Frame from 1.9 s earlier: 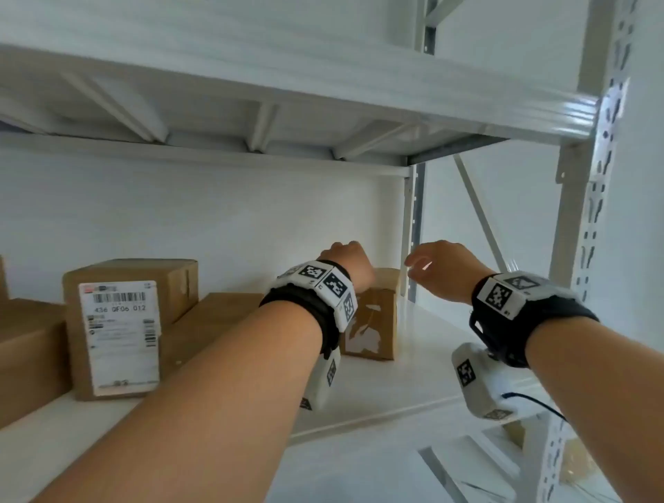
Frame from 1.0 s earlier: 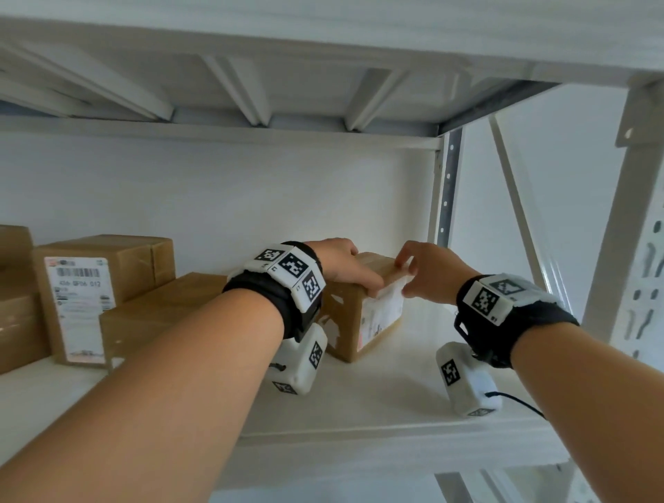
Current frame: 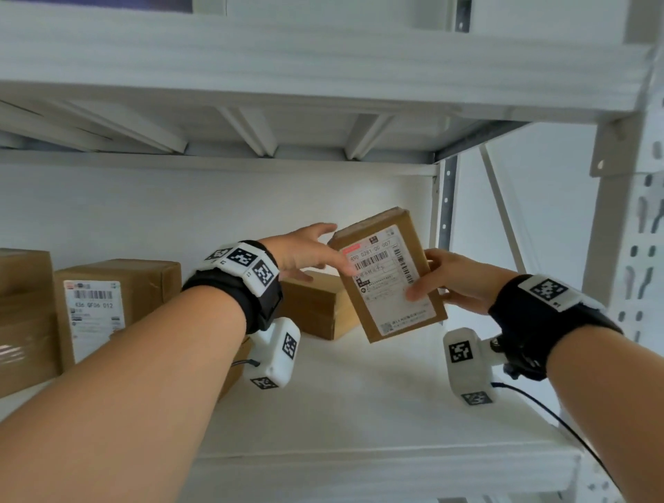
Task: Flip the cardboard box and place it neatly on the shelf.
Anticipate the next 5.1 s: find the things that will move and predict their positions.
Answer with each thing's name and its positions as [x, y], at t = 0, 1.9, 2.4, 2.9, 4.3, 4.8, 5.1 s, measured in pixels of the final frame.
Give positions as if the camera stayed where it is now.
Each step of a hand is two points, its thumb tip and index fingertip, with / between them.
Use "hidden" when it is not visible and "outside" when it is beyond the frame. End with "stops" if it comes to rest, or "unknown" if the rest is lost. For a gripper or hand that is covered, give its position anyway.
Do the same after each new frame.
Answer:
cardboard box with red-marked label and torn patch: [389, 275] [408, 286] stops
small cardboard box with white label: [316, 304] [296, 309] [299, 314] [291, 242] [269, 282] [262, 205] [265, 230]
left hand: [352, 279]/[340, 230] [287, 285]/[280, 275] [261, 276]/[261, 280] [258, 240]/[272, 248] [277, 253]/[296, 205] [244, 179]/[248, 195] [263, 215]/[253, 212]
right hand: [407, 307]/[397, 273] [310, 295]/[319, 295] unknown

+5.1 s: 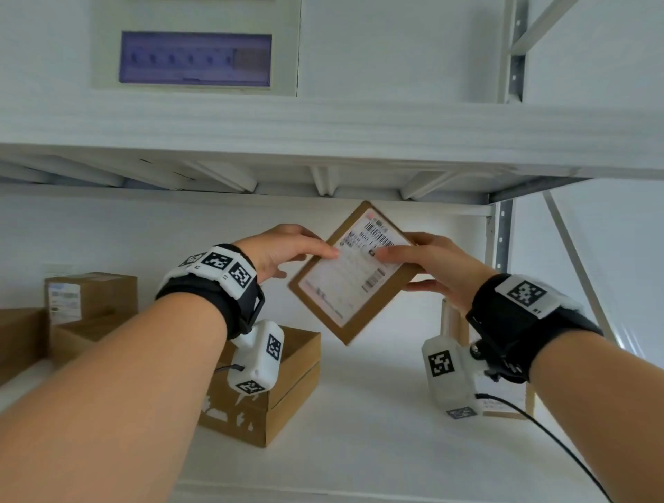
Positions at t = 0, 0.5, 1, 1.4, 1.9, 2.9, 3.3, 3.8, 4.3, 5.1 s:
cardboard box with red-marked label and torn patch: [508, 398] [508, 398] [490, 363] [492, 370] [476, 344] stops
small cardboard box with white label: [355, 272] [382, 326] [404, 350] [410, 355] [373, 349] stops
cardboard box with white paper scraps on its end: [264, 392] [264, 392] [264, 392] [264, 392] [264, 392] [264, 392] [259, 378] [285, 347] [292, 359] [321, 357]
left hand: [346, 256]/[329, 251] [378, 311]/[373, 262] [393, 329]/[394, 295] [398, 325]/[396, 298] [349, 295]/[353, 276] [229, 333]/[246, 329] [205, 360]/[215, 353] [227, 380]/[262, 301] [250, 355]/[274, 290] [312, 352]/[306, 304]
right hand: [376, 258]/[384, 246] [387, 284]/[389, 251] [446, 306]/[451, 318] [448, 308]/[451, 312] [410, 272]/[407, 272] [272, 349]/[275, 346] [257, 352]/[287, 351] [266, 324]/[321, 307] [296, 305]/[322, 301] [335, 307]/[329, 301]

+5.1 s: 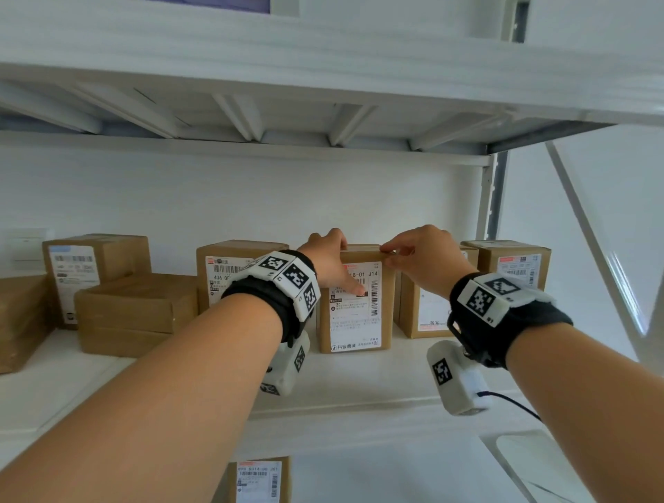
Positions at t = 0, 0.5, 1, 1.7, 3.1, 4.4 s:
cardboard box with white paper scraps on its end: [356, 301] [366, 294] [386, 272] stops
cardboard box labelled 436 QF06 012: [233, 270] [233, 270] [233, 270] [233, 270] [247, 295] [209, 270]
left hand: [365, 294]/[346, 253] [370, 287]/[355, 251] [344, 267]/[337, 215] [230, 243]/[232, 210] [248, 278]/[254, 254] [151, 260]/[165, 238]
right hand: [389, 251]/[378, 247] [399, 250]/[389, 247] [381, 236]/[369, 226] [271, 231]/[265, 239] [260, 263]/[269, 248] [188, 244]/[182, 232]

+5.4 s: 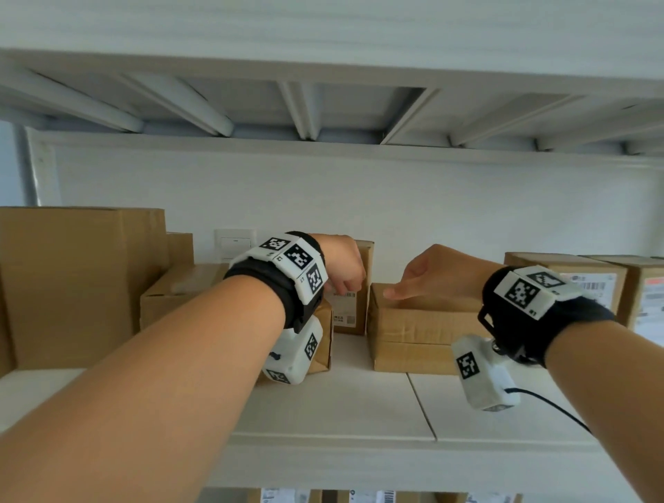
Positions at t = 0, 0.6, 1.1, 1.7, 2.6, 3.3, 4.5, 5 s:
cardboard box labelled 436 QF06 012: [573, 282] [573, 282] [573, 282] [573, 282] [573, 282] [564, 317] [578, 283] [578, 283]
cardboard box with taped seam and red-marked label: [423, 330] [433, 329] [431, 334] [450, 300] [449, 311] [473, 307] [473, 327] [473, 327]
cardboard box with blue-marked label: [353, 299] [353, 299] [353, 299] [353, 299] [353, 299] [353, 299] [343, 281] [357, 291]
left hand: [354, 285]/[356, 289] [367, 318]/[389, 279] [388, 340]/[365, 321] [427, 291]/[400, 287] [455, 263]/[422, 252] [487, 292]/[458, 247] [315, 243]/[310, 228] [337, 262]/[330, 236]
right hand: [380, 291]/[400, 297] [436, 321]/[413, 302] [456, 342]/[418, 300] [478, 291]/[436, 255] [462, 286]/[444, 256] [538, 271]/[527, 275] [350, 261]/[342, 244] [361, 267]/[353, 238]

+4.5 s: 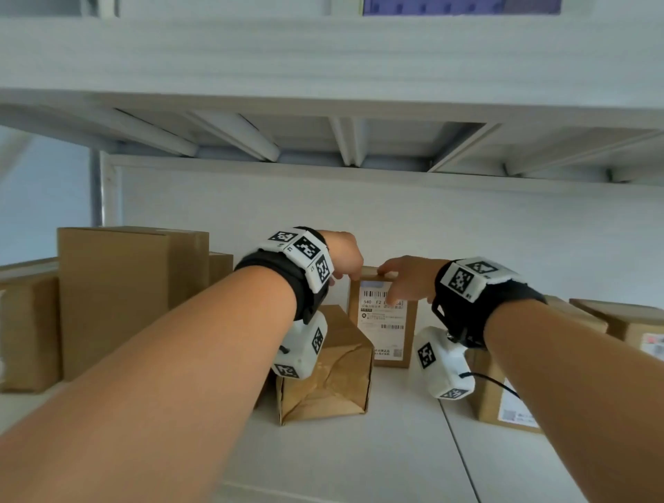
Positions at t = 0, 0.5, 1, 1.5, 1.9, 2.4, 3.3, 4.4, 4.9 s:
cardboard box with blue-marked label: [383, 317] [398, 331] [415, 346] [415, 347] [411, 348] [423, 349] [415, 323] stops
crumpled tape-wrapped cardboard box: [330, 368] [330, 368] [330, 368] [330, 368] [330, 368] [330, 368] [330, 368] [260, 375] [269, 373]
left hand: [355, 275]/[350, 257] [377, 297]/[370, 267] [404, 313]/[394, 278] [390, 314]/[388, 284] [379, 318]/[384, 279] [381, 313]/[390, 288] [363, 291]/[364, 270] [265, 307]/[269, 307] [265, 309]/[271, 304]
right hand: [392, 296]/[382, 276] [404, 307]/[396, 272] [437, 317]/[426, 289] [433, 309]/[416, 290] [425, 301]/[403, 287] [417, 295]/[399, 293] [405, 279]/[385, 269] [258, 350]/[293, 323] [263, 363]/[293, 324]

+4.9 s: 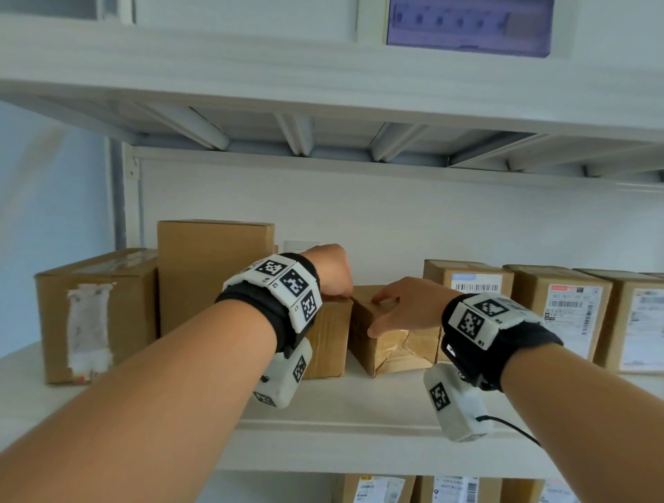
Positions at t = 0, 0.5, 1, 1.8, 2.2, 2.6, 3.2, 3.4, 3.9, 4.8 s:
cardboard box with blue-marked label: [469, 282] [469, 282] [469, 282] [469, 282] [466, 313] [472, 309] [487, 311] [488, 311] [487, 296] [487, 296]
crumpled tape-wrapped cardboard box: [394, 334] [412, 322] [415, 343] [438, 287] [417, 286] [403, 298] [415, 312] [414, 316] [408, 313] [408, 313]
long cardboard box with clear tape: [327, 339] [327, 339] [327, 339] [327, 339] [327, 339] [327, 339] [327, 339] [327, 339] [327, 339] [308, 336]
left hand: [348, 288]/[345, 286] [341, 297]/[367, 266] [409, 315]/[395, 268] [419, 273]/[411, 250] [394, 265]/[390, 250] [385, 280]/[381, 265] [395, 294]/[392, 289] [411, 298]/[395, 295] [388, 267]/[376, 251] [274, 273]/[285, 273]
right hand: [367, 331]/[370, 301] [375, 257]/[399, 267] [410, 257]/[407, 264] [497, 253]/[458, 252] [459, 284]/[444, 265] [469, 268]/[465, 264] [465, 271]/[441, 263] [457, 273]/[442, 263] [465, 242]/[432, 236] [263, 299]/[307, 279]

